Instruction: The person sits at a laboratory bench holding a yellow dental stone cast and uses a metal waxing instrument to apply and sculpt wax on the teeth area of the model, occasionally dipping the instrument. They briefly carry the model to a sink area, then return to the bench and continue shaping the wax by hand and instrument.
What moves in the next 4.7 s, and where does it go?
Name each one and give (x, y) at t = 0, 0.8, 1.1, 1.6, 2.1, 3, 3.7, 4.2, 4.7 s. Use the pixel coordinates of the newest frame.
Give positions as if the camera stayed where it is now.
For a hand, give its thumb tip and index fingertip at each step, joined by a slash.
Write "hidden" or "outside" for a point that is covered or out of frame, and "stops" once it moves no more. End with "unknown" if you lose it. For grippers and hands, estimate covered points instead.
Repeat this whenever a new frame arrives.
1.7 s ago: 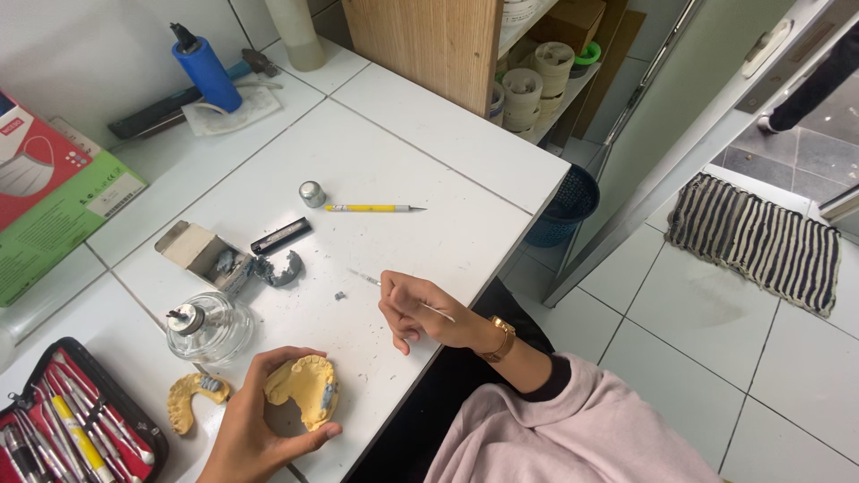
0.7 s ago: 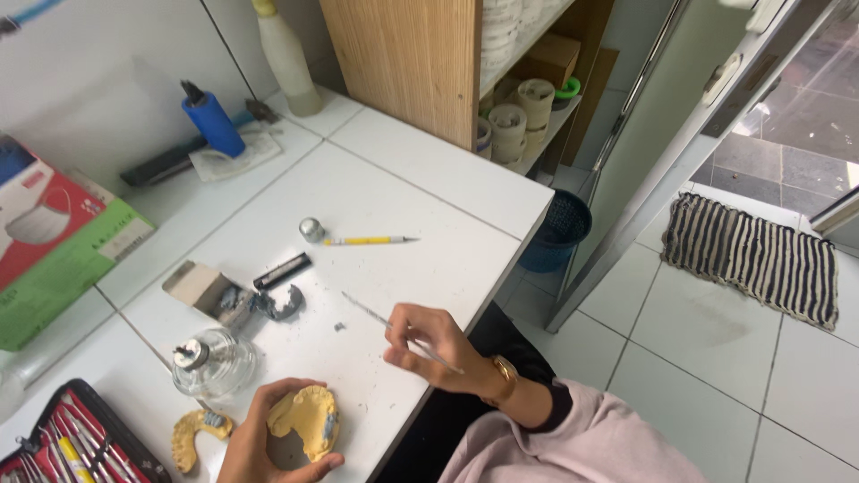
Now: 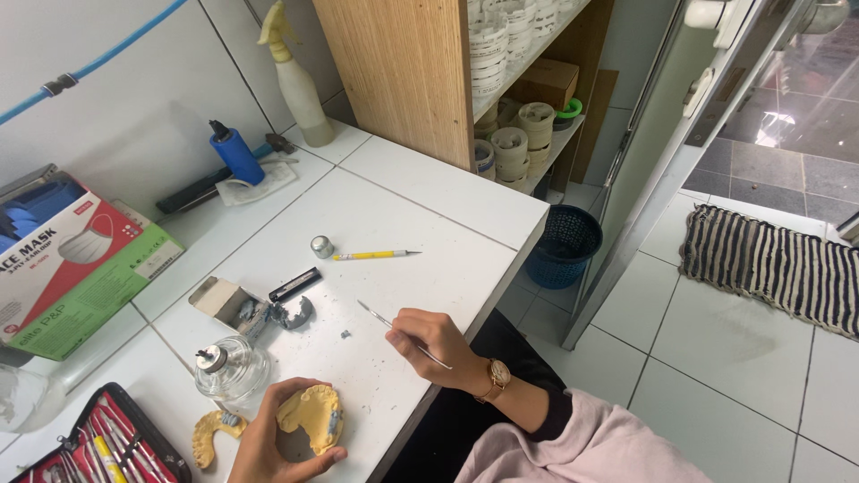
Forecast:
yellow dental stone cast with blue wax: (313, 415) (317, 407) (321, 409) (322, 412) (323, 413) (320, 406) (315, 452) (333, 443) (330, 449)
metal waxing instrument: (405, 335) (396, 319) (398, 322) (397, 335) (390, 328) (357, 280) (357, 280) (357, 280) (364, 294)
left hand: (342, 454)/(309, 387) (353, 439)/(312, 379) (359, 443)/(319, 382) (355, 447)/(317, 386) (357, 449)/(319, 384) (353, 434)/(310, 374) (364, 446)/(290, 434) (378, 434)/(304, 431) (378, 434)/(305, 441)
right hand: (388, 334)/(403, 346) (374, 344)/(388, 337) (393, 340)/(398, 339) (386, 345)/(397, 347) (374, 348)/(390, 347) (368, 347)/(367, 322) (370, 328)/(364, 322) (357, 314)/(367, 266) (391, 291)/(375, 280)

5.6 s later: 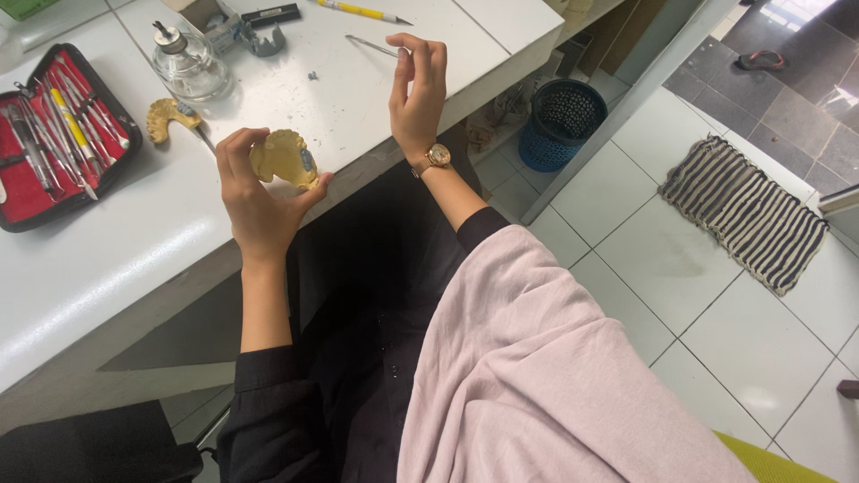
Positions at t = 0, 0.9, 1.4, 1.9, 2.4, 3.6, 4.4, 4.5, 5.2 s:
yellow dental stone cast with blue wax: (285, 158) (271, 184) (416, 229) (561, 245) (637, 265) (590, 209) (568, 197) (567, 196) (558, 197)
metal waxing instrument: (385, 50) (405, 88) (579, 214) (686, 272) (632, 258) (679, 296) (668, 282) (666, 278) (648, 285)
left hand: (328, 173)/(264, 136) (318, 195)/(247, 161) (450, 269)/(415, 196) (558, 296)/(585, 213) (631, 314)/(668, 225) (576, 203)/(602, 199) (567, 196)/(580, 185) (566, 195)/(578, 184) (558, 196)/(566, 184)
right hand: (400, 29)/(385, 11) (432, 108)/(422, 93) (621, 245)/(610, 229) (771, 323)/(736, 313) (681, 295)/(664, 286) (678, 287)/(668, 281) (626, 255)/(656, 260) (623, 254)/(654, 257) (614, 253)/(647, 259)

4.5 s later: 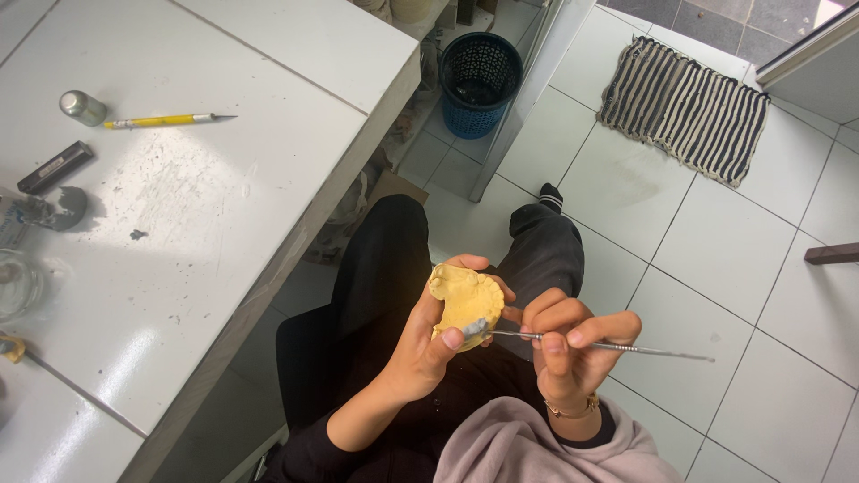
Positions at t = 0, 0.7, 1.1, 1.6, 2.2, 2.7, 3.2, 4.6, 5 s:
yellow dental stone cast with blue wax: (467, 303) (459, 299) (460, 300) (467, 298) (519, 273) (703, 150) outside outside outside
metal waxing instrument: (600, 345) (583, 361) (584, 360) (581, 359) (627, 316) (708, 182) outside outside outside
left hand: (458, 332)/(481, 262) (453, 321)/(469, 262) (453, 321)/(472, 263) (457, 319)/(476, 261) (525, 290)/(523, 240) (722, 162)/(705, 130) outside outside outside
right hand: (549, 335)/(582, 329) (539, 337)/(575, 337) (541, 339)/(575, 339) (539, 338)/(570, 338) (600, 304)/(624, 301) (713, 176)/(705, 179) outside outside outside

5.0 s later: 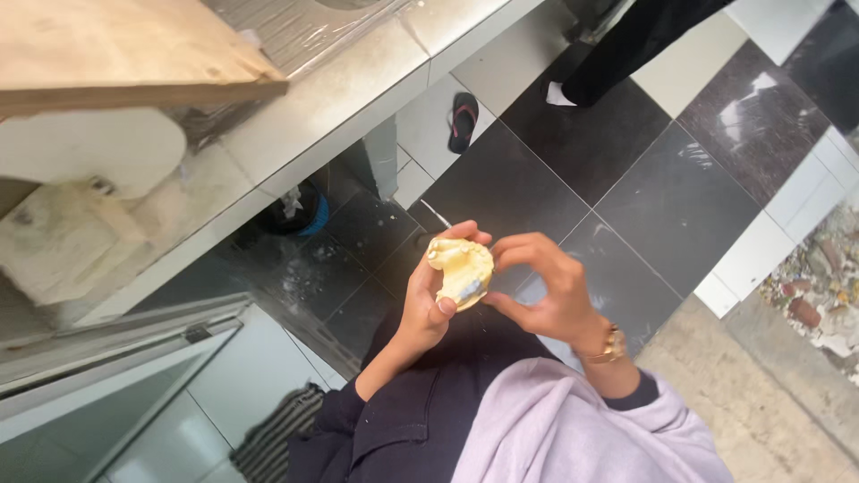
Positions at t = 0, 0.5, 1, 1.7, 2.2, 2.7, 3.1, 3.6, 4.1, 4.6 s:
yellow dental stone cast with blue wax: (462, 271) outside outside outside outside outside outside (540, 73) (339, 445) outside
metal waxing instrument: (446, 223) outside outside outside outside outside outside (502, 75) (255, 391) outside
left hand: (448, 303)/(468, 226) outside outside outside outside outside outside (573, 55)/(497, 82) (360, 429)/(316, 449) outside
right hand: (487, 287)/(505, 265) outside outside outside outside outside outside (508, 60)/(497, 69) (250, 389)/(244, 374) outside

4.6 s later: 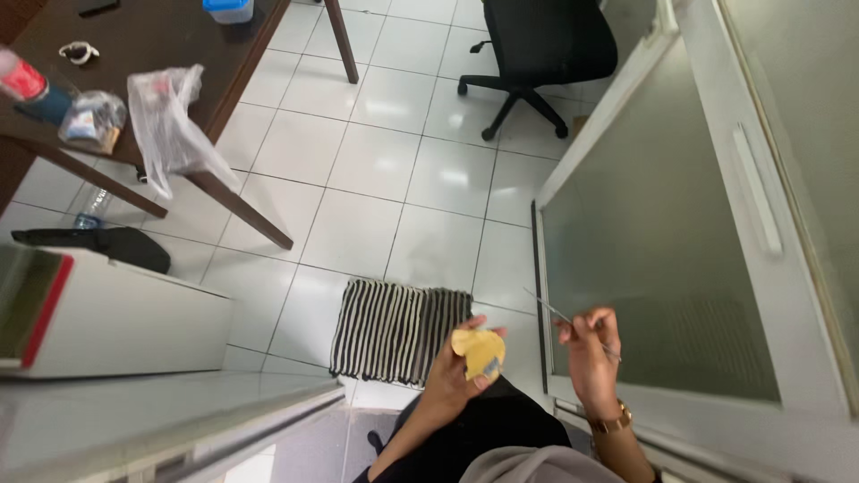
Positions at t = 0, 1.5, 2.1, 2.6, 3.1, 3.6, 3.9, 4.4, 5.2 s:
yellow dental stone cast with blue wax: (479, 353) (651, 22) (703, 3) outside (668, 23) (677, 16) (684, 32) (667, 39) (669, 32)
metal waxing instrument: (572, 323) (671, 33) (719, 15) (724, 7) (675, 32) (675, 22) (684, 40) (667, 48) (671, 39)
left hand: (496, 378)/(483, 321) outside outside outside (601, 19)/(607, 15) outside/(632, 11) (632, 10)/(631, 37) (620, 30)/(623, 46) outside/(618, 10)
right hand: (581, 321)/(586, 323) (648, 27)/(663, 38) (699, 7)/(708, 18) outside/(708, 11) (665, 18)/(661, 37) (667, 15)/(664, 28) (676, 34)/(677, 42) (660, 38)/(655, 49) (661, 32)/(657, 40)

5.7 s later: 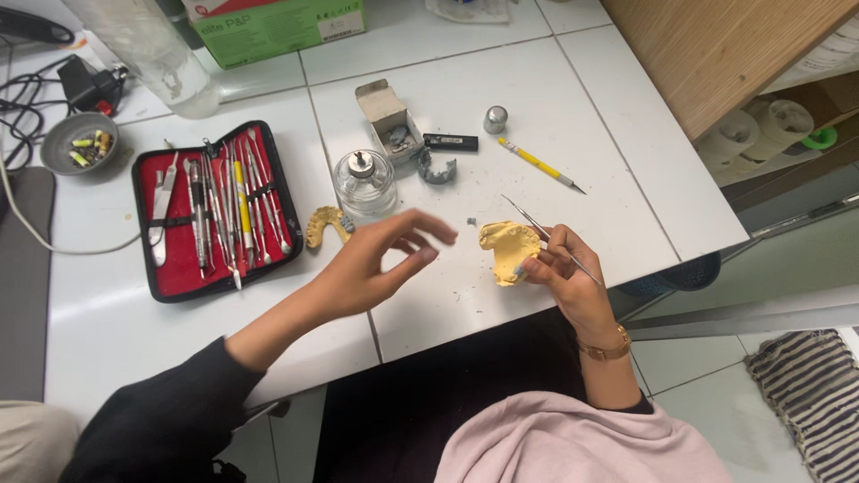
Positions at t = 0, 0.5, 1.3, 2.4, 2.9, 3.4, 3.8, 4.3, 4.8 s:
yellow dental stone cast with blue wax: (510, 251) (513, 253) (468, 268) (470, 272) (469, 272) (473, 268) (470, 269) (455, 276) (437, 277)
metal waxing instrument: (550, 240) (556, 241) (515, 256) (515, 266) (514, 265) (518, 262) (516, 262) stops
left hand: (435, 258)/(451, 237) (438, 241)/(444, 225) (460, 325)/(468, 229) (467, 321)/(465, 238) (469, 319)/(466, 237) (472, 315)/(469, 232) (468, 316)/(466, 233) (454, 323)/(450, 242) (439, 325)/(432, 246)
right hand: (528, 262)/(556, 261) (533, 264)/(563, 263) (484, 287)/(513, 283) (483, 292)/(507, 290) (478, 290)/(504, 291) (487, 288)/(507, 287) (485, 289)/(506, 288) (474, 294)/(499, 295) (517, 269)/(498, 273)

